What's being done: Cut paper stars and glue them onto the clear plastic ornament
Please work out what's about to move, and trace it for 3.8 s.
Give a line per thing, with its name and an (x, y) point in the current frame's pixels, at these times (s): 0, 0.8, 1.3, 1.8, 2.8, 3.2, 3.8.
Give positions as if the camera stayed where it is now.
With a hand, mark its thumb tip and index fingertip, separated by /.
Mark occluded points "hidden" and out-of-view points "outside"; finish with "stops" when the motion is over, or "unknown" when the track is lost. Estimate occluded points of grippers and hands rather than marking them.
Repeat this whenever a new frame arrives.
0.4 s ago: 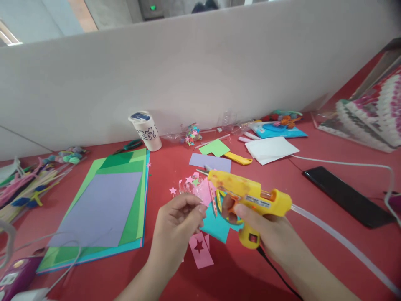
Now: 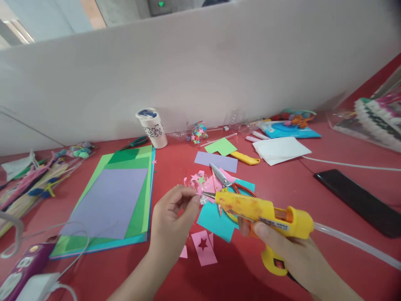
yellow hot glue gun: (264, 217) (266, 216) (267, 217) (268, 218) (258, 186) (256, 184) (256, 184)
small pink paper star: (201, 198) (202, 198) (202, 198) (202, 197) (209, 205) (222, 211) (223, 214)
left hand: (196, 197)/(198, 202) (199, 199)/(201, 204) (197, 198)/(203, 206) (194, 197)/(200, 204) (208, 205)/(206, 210) (221, 212)/(218, 218) (218, 209)/(216, 217)
right hand: (246, 225)/(252, 238) (246, 223)/(254, 235) (245, 225)/(260, 241) (245, 224)/(253, 237) (260, 192)/(278, 200) (236, 216)/(232, 222) (237, 216)/(228, 222)

